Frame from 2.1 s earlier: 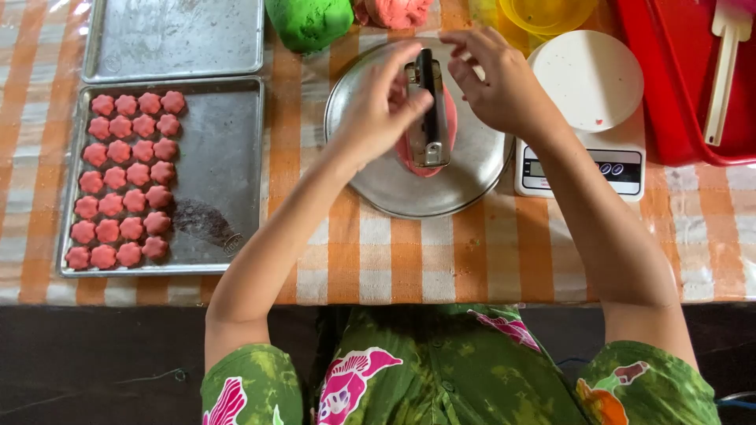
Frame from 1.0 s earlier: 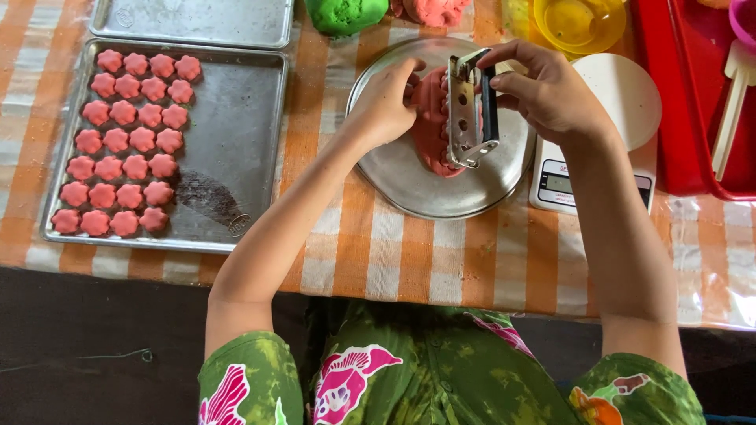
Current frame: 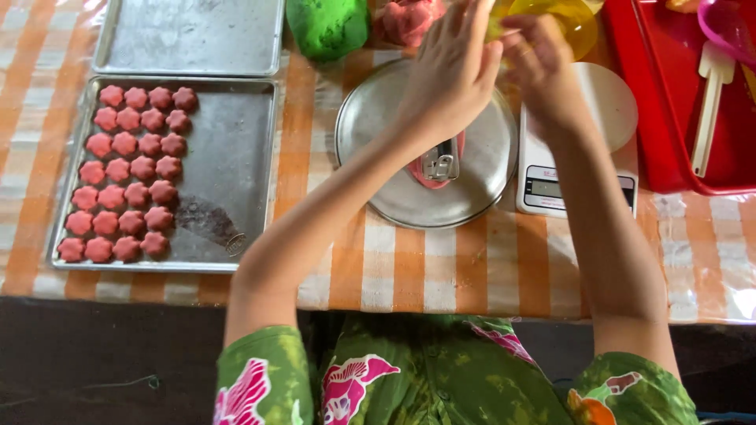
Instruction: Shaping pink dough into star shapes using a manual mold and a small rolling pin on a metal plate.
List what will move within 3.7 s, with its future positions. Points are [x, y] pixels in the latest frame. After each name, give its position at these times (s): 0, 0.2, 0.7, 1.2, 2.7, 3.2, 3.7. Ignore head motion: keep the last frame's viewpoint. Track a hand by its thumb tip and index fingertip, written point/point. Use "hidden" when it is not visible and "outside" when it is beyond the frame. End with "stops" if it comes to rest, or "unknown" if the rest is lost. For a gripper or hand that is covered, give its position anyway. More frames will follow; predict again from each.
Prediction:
left hand: [497, 40]/outside [497, 97]/[499, 51] [485, 86]/[503, 43] [506, 70]/[503, 26] [501, 83]/[495, 67] [485, 100]/[485, 94] [475, 40]/[483, 57]
right hand: [507, 34]/[499, 28] [507, 80]/[497, 80] [489, 105]/[487, 91] [473, 152]/[459, 106] [508, 56]/[499, 57] unknown

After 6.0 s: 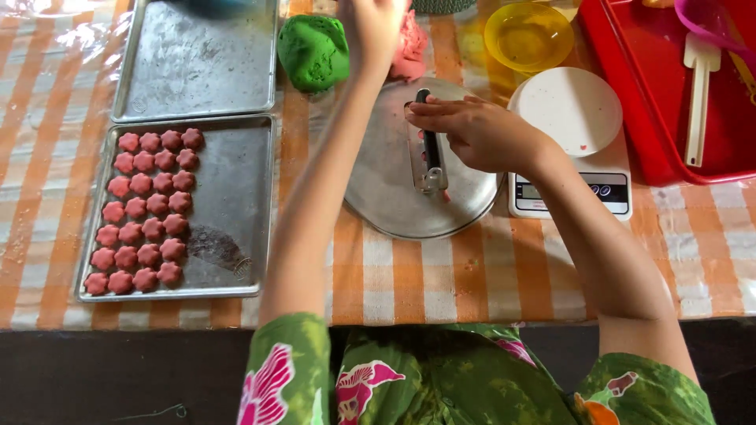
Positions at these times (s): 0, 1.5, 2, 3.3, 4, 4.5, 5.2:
metal star mold with black handle: [428, 142] [388, 176] [385, 176] [413, 9] stops
round metal plate: [416, 158] [386, 187] stops
right hand: [455, 134]/[407, 120] [398, 238]/[406, 199] [411, 212]/[411, 201] [359, 166]/[347, 129] unknown

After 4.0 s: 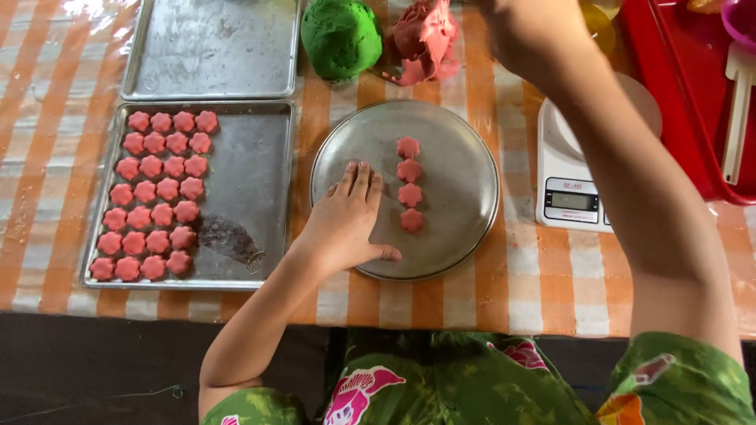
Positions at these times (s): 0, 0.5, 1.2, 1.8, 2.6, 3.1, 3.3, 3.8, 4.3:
pink dough star: [409, 171] [409, 171] [407, 172] [406, 172] [408, 175] [417, 175] [430, 167] [407, 183] [399, 183]
left hand: [399, 264]/[376, 178] [401, 265]/[378, 180] [401, 262]/[376, 179] [400, 262]/[375, 179] [403, 265]/[377, 181] [404, 266]/[378, 181] [403, 266]/[378, 182] [410, 195]/[404, 180] [403, 189]/[399, 178]

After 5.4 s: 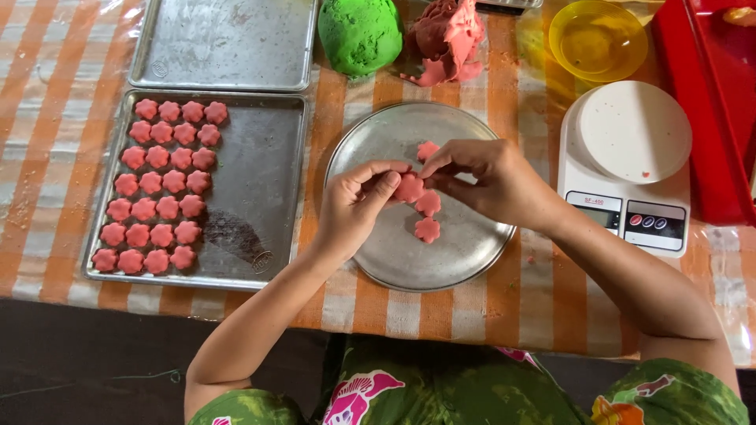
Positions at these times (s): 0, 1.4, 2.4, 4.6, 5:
pink dough star: [428, 152] [443, 177] hidden hidden hidden
left hand: [396, 170]/[408, 166] [415, 220]/[413, 190] [412, 256]/[394, 206] [436, 121]/[450, 127] [452, 109]/[447, 153]
right hand: [431, 180]/[419, 175] [454, 174]/[436, 172] [412, 212]/[410, 199] [426, 135]/[404, 95] [466, 122]/[442, 68]

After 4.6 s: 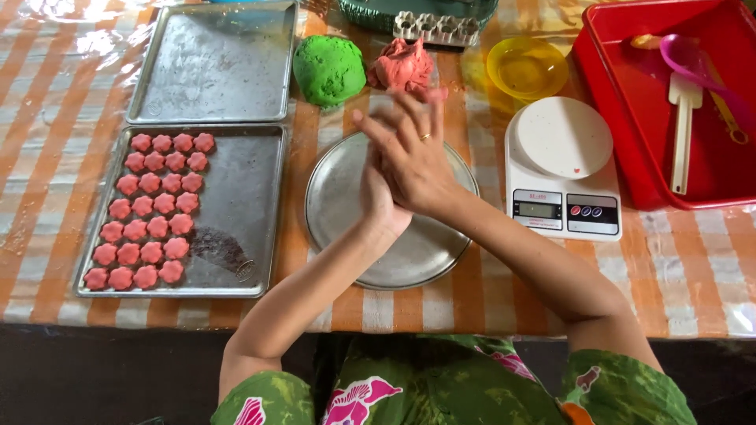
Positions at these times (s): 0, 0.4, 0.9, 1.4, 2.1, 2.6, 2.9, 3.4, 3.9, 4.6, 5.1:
round metal plate: [392, 209] [392, 209] [392, 209] [392, 209] [392, 209] [389, 231] [388, 239] [387, 241] [400, 215] stops
small pink dough lump: hidden [390, 165] [400, 166] [420, 165] [385, 165] hidden hidden hidden hidden [392, 164] [393, 168]
thin metal utensil: hidden hidden hidden hidden hidden [635, 110] [633, 108] [634, 103] [653, 151] stops
left hand: [394, 138]/[407, 144] [400, 124]/[401, 160] [390, 144]/[390, 100] [453, 179]/[430, 129] [379, 114]/[381, 151] [426, 181]/[433, 177] [454, 205]/[432, 187] [411, 229]/[408, 215] [426, 164]/[412, 182] [371, 138]/[391, 120] [389, 138]/[398, 120]
right hand: [382, 146]/[359, 113] [407, 129]/[387, 91] [404, 132]/[371, 156] [428, 117]/[409, 98] [651, 132]/[638, 106] [661, 145]/[643, 153] [658, 143]/[643, 153] [656, 138]/[647, 145] [643, 107]/[650, 97] [378, 182]/[392, 151] [396, 178]/[397, 164]

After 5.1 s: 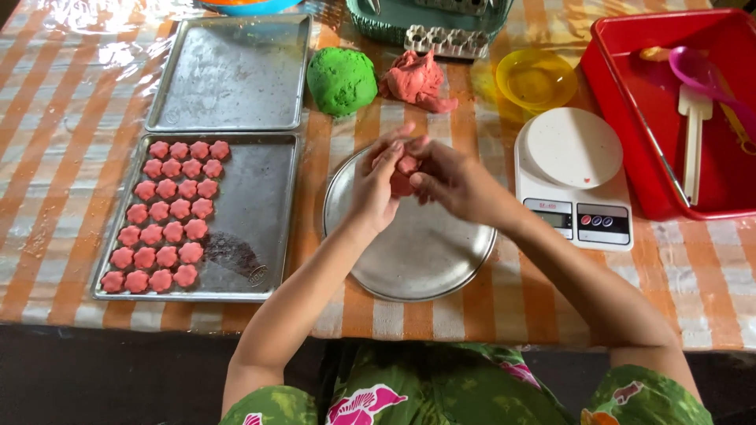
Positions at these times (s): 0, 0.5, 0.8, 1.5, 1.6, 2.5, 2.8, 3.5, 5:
small pink dough lump: [404, 174] [428, 178] [409, 152] [413, 151] [413, 151] [417, 164] [425, 179] [424, 150] [416, 185]
left hand: [400, 145]/[409, 127] [451, 201]/[445, 151] [407, 147]/[420, 129] [403, 144]/[411, 149] [402, 146]/[412, 150] [434, 187]/[411, 142] [442, 202]/[424, 170] [412, 152]/[415, 155] [389, 152]/[413, 176]
right hand: [407, 183]/[408, 170] [426, 144]/[433, 174] [417, 183]/[418, 135] [423, 168]/[425, 128] [424, 157]/[424, 143] [412, 189]/[416, 137] [434, 147]/[437, 169] [405, 183]/[432, 115] [410, 196]/[424, 178]

